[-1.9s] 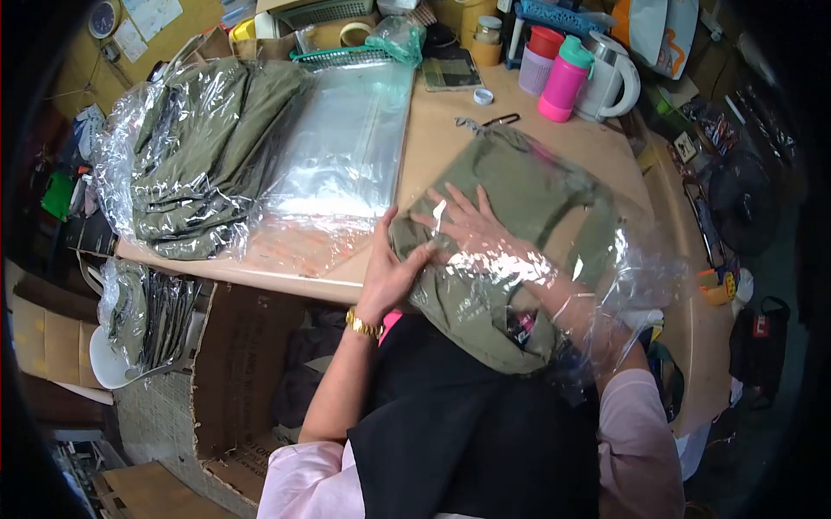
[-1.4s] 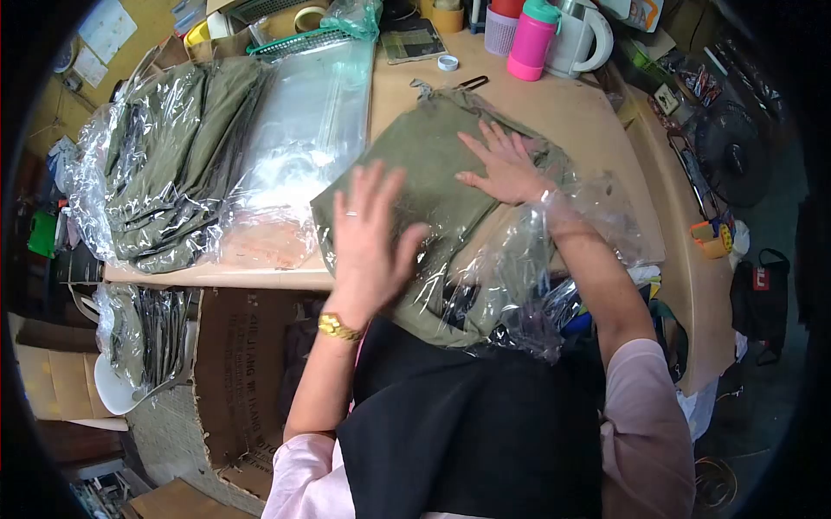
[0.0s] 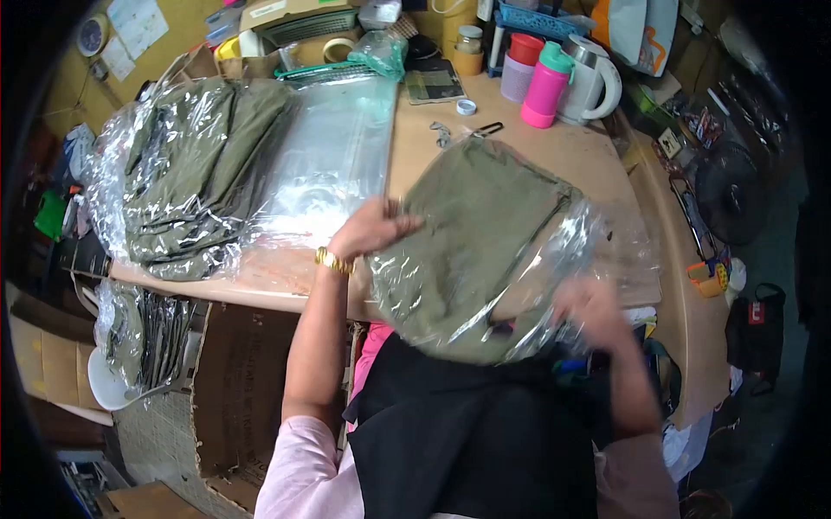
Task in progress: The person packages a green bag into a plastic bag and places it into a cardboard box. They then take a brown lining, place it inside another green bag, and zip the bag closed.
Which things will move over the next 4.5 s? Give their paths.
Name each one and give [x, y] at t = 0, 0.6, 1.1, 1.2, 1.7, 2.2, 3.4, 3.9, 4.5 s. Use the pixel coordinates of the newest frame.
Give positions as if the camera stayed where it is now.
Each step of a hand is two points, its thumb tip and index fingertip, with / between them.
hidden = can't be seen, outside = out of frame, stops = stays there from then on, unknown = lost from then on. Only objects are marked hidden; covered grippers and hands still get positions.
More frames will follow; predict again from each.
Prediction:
olive green fabric bag: [465, 247] [352, 246] [378, 239] [374, 240] [374, 240] [399, 243] [421, 260] [395, 239] [392, 240]
clear plastic bag: [500, 253] [416, 239] [451, 232] [449, 235] [428, 238] [456, 250] [466, 261] [447, 241] [441, 245]
left hand: [415, 220]/[390, 225] [281, 270]/[258, 266] [398, 254]/[371, 212] [398, 255]/[370, 213] [544, 210]/[535, 205] [638, 292]/[656, 263] [379, 136]/[368, 142] [406, 189]/[387, 158] [404, 191]/[386, 160]
right hand: [569, 295]/[560, 302] [619, 247]/[612, 256] [531, 185]/[547, 153] [542, 184]/[563, 161] [544, 245]/[525, 243] [400, 233]/[398, 189] [411, 212]/[396, 175] [491, 258]/[483, 245] [487, 280]/[472, 261]

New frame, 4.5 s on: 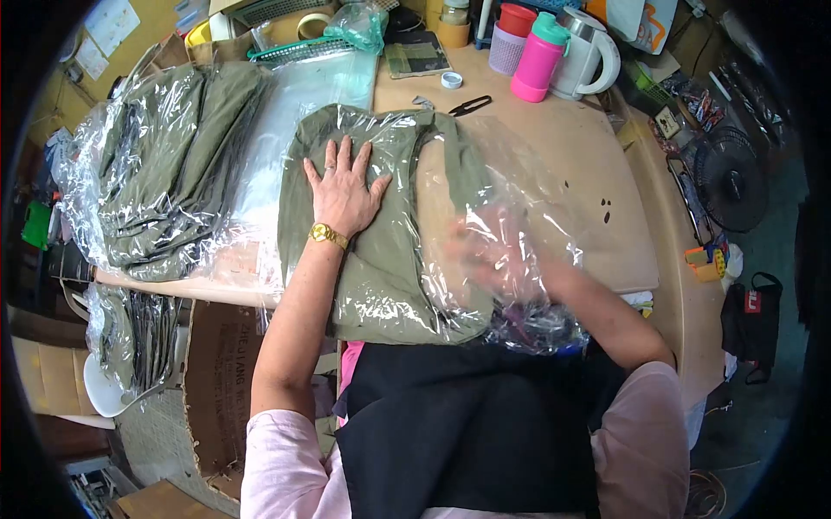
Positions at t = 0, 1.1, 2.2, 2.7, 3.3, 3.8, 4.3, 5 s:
olive green fabric bag: [373, 227] [378, 218] hidden hidden [347, 219] [370, 235] [360, 242] [355, 249]
clear plastic bag: [426, 231] [449, 222] [437, 226] [434, 217] [428, 201] [434, 229] [428, 243] [415, 210]
left hand: [384, 172]/[364, 140] [428, 226]/[405, 185] unknown
right hand: [477, 269]/[461, 248] [570, 241]/[552, 239] [556, 209]/[574, 200] unknown

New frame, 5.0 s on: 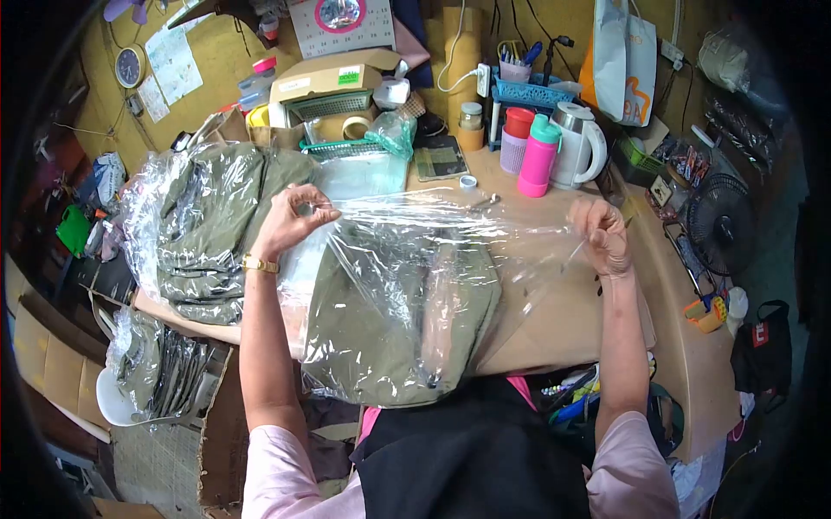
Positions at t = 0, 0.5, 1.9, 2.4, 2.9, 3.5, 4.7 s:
clear plastic bag: [428, 285] [422, 260] [419, 301] [421, 302] [415, 305] [420, 304] [413, 303]
left hand: [331, 210]/[326, 209] [291, 150]/[283, 155] [476, 279]/[475, 210] [465, 305]/[476, 289] [463, 302]/[477, 286] [472, 320]/[474, 313] [473, 320]/[470, 311]
right hand: [590, 227]/[590, 229] [612, 185]/[608, 190] [474, 275]/[482, 256] [507, 253]/[511, 250] [480, 265]/[482, 250] [489, 271]/[497, 235] [479, 305]/[475, 304]

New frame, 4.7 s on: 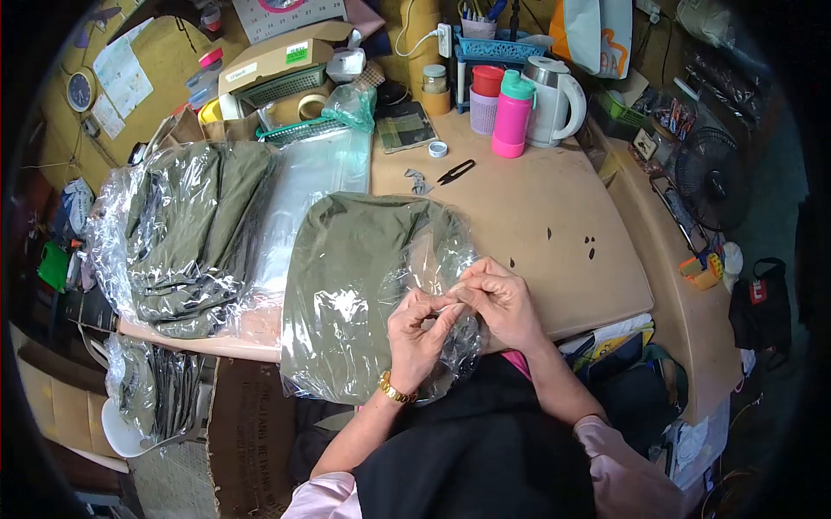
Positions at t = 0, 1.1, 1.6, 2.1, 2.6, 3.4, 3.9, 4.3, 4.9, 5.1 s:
clear plastic bag: [387, 295] [379, 297] [369, 299] [382, 298] [385, 300] [387, 302] [389, 301] [394, 302] [424, 284] [422, 287]
left hand: [457, 306]/[453, 296] [463, 319]/[459, 306] [467, 317]/[462, 303] [444, 300]/[441, 295] [457, 307]/[451, 299] [460, 314]/[453, 302] [473, 318]/[474, 300] [474, 315]/[475, 306] [441, 319]/[421, 276] unknown
right hand: [461, 290]/[457, 288] [466, 300]/[467, 297] [479, 290]/[476, 292] [472, 295]/[465, 275] [463, 303]/[472, 299] [481, 300]/[480, 297] [481, 296]/[476, 307] [481, 303]/[476, 307] [533, 268]/[535, 275] [498, 302]/[509, 294]

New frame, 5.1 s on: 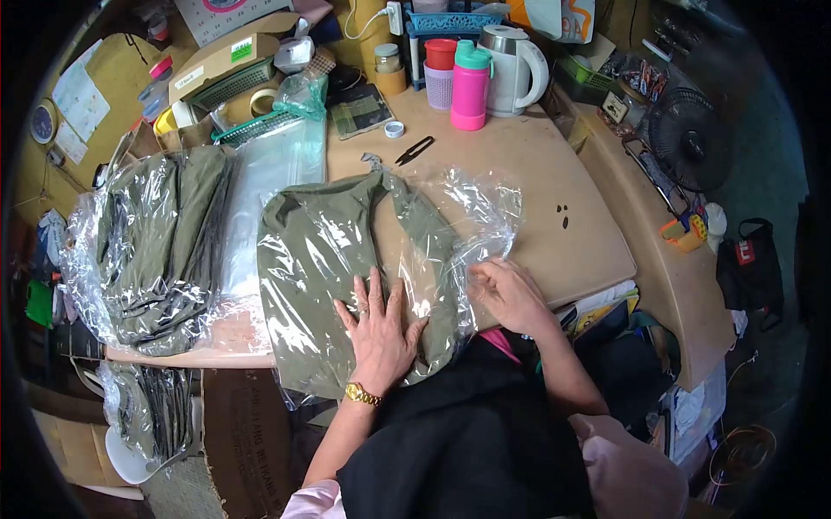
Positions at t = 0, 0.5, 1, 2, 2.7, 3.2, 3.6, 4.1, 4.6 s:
olive green fabric bag: [338, 279] [338, 279] [338, 279] [225, 235] [394, 277] [400, 282] [388, 265] [388, 259] [379, 278]
clear plastic bag: [386, 275] [393, 264] [402, 252] [320, 181] [434, 263] [439, 268] [430, 258] [431, 255] [420, 270]
right hand: [466, 284]/[478, 274] [606, 208]/[611, 203] [542, 117]/[542, 116] [533, 0]/outside [333, 217]/[334, 187] [429, 170]/[439, 163] [442, 114]/[445, 103] [456, 329]/[460, 312] [345, 249]/[335, 235]

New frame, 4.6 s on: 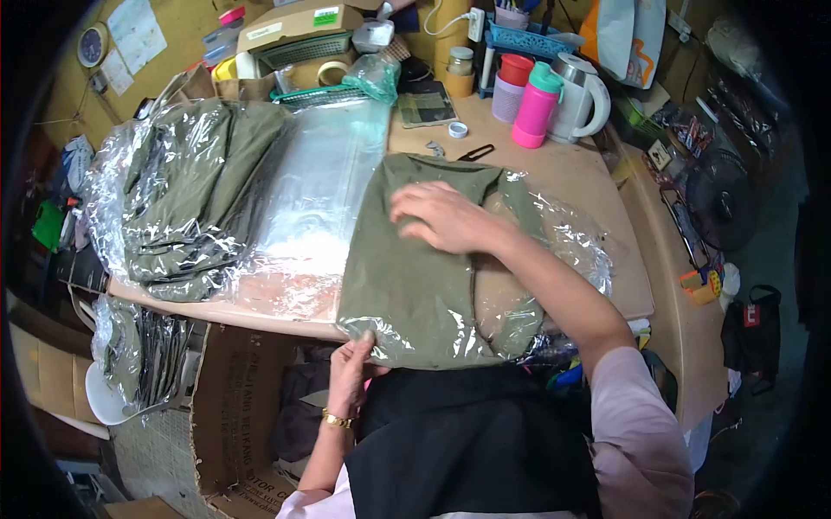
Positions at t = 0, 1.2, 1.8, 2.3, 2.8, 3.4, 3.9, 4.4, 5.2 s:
olive green fabric bag: [428, 266] [109, 140] [174, 184] [192, 207] [192, 207] [192, 207] [192, 207] [228, 198] [211, 215]
clear plastic bag: [470, 266] [100, 152] [155, 184] [181, 209] [181, 209] [181, 209] [181, 209] [197, 193] [191, 207]
green bag with dark brown lining: hidden hidden hidden [283, 407] [312, 420] [233, 390] [248, 352] [400, 257] [334, 215]
left hand: [363, 332]/[376, 346] [105, 212]/[102, 179] [205, 215]/[184, 202] [286, 391]/[276, 383] [331, 417]/[329, 415] [249, 403]/[251, 399] [245, 342]/[261, 337] [215, 268]/[189, 290] [166, 274]/[153, 260]
right hand: [408, 230]/[401, 215] [208, 21]/[178, 26] [183, 180]/[184, 155] [245, 362]/[233, 365] [262, 358]/[255, 359] [254, 374]/[224, 367] [273, 293]/[259, 265] [468, 233]/[460, 209] [241, 123]/[245, 118]

